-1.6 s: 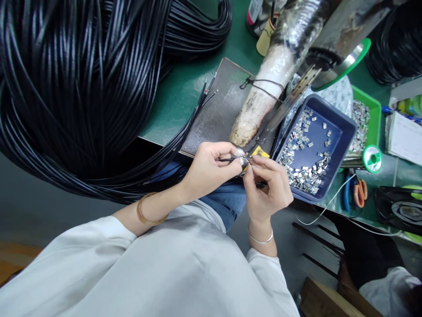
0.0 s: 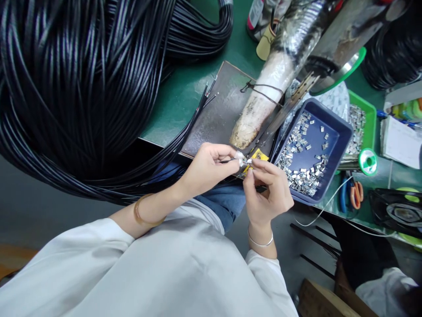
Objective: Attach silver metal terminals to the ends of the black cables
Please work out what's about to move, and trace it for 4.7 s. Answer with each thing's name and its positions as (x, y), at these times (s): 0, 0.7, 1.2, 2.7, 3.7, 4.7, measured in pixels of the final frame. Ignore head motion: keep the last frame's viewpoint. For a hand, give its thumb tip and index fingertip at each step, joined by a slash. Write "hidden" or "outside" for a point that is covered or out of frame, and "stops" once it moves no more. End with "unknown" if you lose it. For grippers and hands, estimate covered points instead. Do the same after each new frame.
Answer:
black cable: (225, 161) (225, 160) (224, 160) (218, 170) (223, 165) (223, 173)
silver metal terminal: (245, 162) (245, 162) (244, 161) (240, 174) (247, 162) (244, 170)
left hand: (244, 164)/(244, 168) (244, 166)/(245, 167) (244, 164)/(246, 166) (238, 176)/(238, 179) (244, 164)/(246, 167) (241, 174)/(245, 176)

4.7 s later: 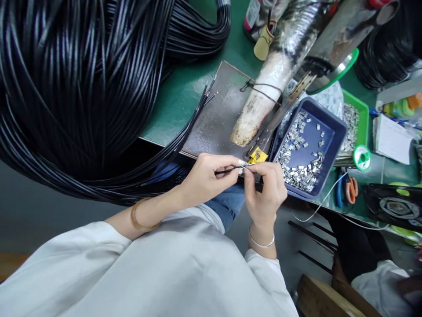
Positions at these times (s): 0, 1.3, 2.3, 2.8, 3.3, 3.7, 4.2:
black cable: (224, 171) (226, 161) (226, 159) (223, 195) hidden hidden hidden
black cable: hidden hidden hidden hidden (194, 115) (212, 120) (212, 194)
silver metal terminal: (245, 167) (246, 161) (246, 158) (241, 196) hidden hidden hidden
thin metal tweezers: (255, 166) (258, 164) (257, 161) (265, 168) (288, 168) (307, 169) (307, 144)
left hand: (242, 171)/(246, 173) (244, 161)/(242, 168) (244, 158)/(243, 165) (233, 196)/(236, 199) (193, 122)/(196, 112) (206, 127)/(215, 119) (241, 207)/(242, 204)
right hand: (247, 171)/(247, 170) (246, 167)/(249, 169) (247, 167)/(249, 166) (278, 170)/(285, 170) unknown

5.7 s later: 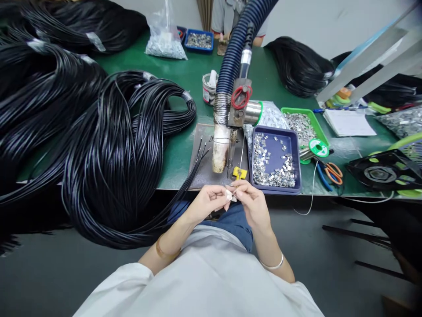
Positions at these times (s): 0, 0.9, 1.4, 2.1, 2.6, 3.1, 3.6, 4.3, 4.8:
black cable: (218, 195) (227, 191) (214, 189) (215, 185) stops
silver metal terminal: (233, 196) (233, 189) (229, 187) (229, 182) stops
left hand: (234, 196)/(229, 203) (230, 192)/(233, 196) (230, 187)/(229, 191) (228, 183)/(228, 186) (229, 181)/(228, 184) stops
right hand: (237, 189)/(236, 193) (236, 191)/(233, 191) (239, 187)/(235, 184) (237, 188)/(237, 189) (234, 188)/(231, 189) (232, 185)/(230, 186) stops

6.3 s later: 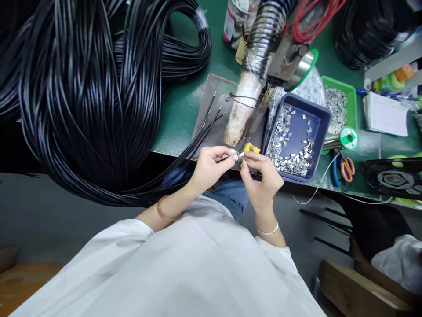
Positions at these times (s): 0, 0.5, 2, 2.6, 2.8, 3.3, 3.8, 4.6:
black cable: (224, 158) (222, 157) (224, 178) (222, 164) (222, 162) (223, 159) (224, 160) hidden
silver metal terminal: (241, 156) (240, 156) (236, 174) (239, 162) (240, 160) (241, 158) (241, 160) hidden
thin metal tweezers: (251, 158) (250, 159) (247, 167) (249, 164) (250, 162) (250, 159) (250, 161) (292, 144)
left hand: (243, 160)/(239, 160) (240, 159)/(237, 159) (236, 175)/(241, 174) (240, 165)/(239, 162) (242, 165)/(240, 161) (244, 163)/(239, 159) (244, 164)/(239, 163) (198, 127)/(199, 122)
right hand: (244, 164)/(244, 167) (244, 165)/(243, 167) (240, 167)/(240, 170) (243, 169)/(244, 168) (244, 168)/(245, 169) (244, 164)/(244, 164) (245, 167)/(246, 168) (284, 142)/(287, 145)

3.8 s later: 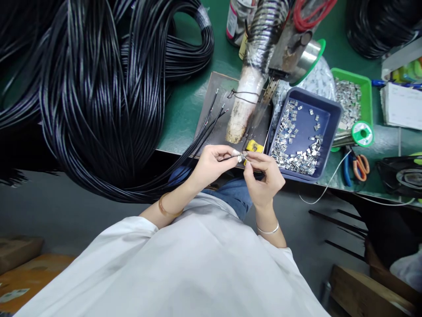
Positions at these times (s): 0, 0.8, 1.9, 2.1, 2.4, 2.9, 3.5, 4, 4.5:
black cable: hidden (198, 122) (226, 166) (227, 166) (226, 166) (227, 168) (226, 172) (225, 172) (225, 163)
thin metal tweezers: (253, 158) (298, 141) hidden hidden hidden (255, 164) (253, 164) (256, 163) (259, 163)
left hand: (246, 161)/(242, 160) (200, 125)/(202, 119) (251, 172)/(244, 169) (248, 172)/(245, 171) (249, 173)/(242, 172) (246, 174)/(241, 175) (239, 169)/(241, 172) (245, 173)/(241, 171) (245, 165)/(243, 165)
right hand: (248, 165)/(249, 166) (290, 139)/(293, 142) (248, 164)/(246, 164) (248, 167)/(246, 165) (249, 168)/(246, 166) (249, 170)/(246, 169) (247, 169)/(245, 167) (251, 165)/(247, 168) (255, 165)/(255, 164)

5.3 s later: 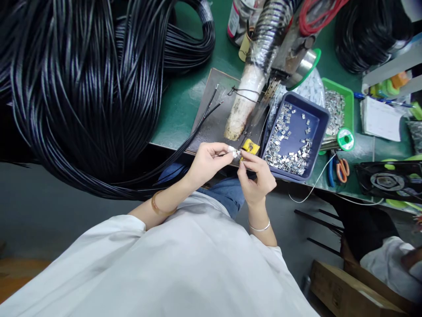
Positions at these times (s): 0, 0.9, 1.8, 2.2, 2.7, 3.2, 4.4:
black cable: (222, 153) (222, 152) (222, 163) (221, 156) (222, 154) (222, 162) (220, 159)
silver metal terminal: (239, 154) (239, 152) (239, 167) (242, 154) (241, 152) (242, 156) (241, 156)
left hand: (242, 156)/(237, 156) (238, 155)/(238, 154) (245, 172)/(236, 170) (241, 159)/(239, 159) (239, 156)/(240, 154) (238, 162)/(238, 160) (235, 159)/(238, 157)
right hand: (241, 165)/(240, 163) (242, 159)/(242, 157) (242, 168)/(242, 171) (246, 161)/(246, 160) (241, 159)/(241, 158) (248, 158)/(248, 159) (253, 160)/(254, 158)

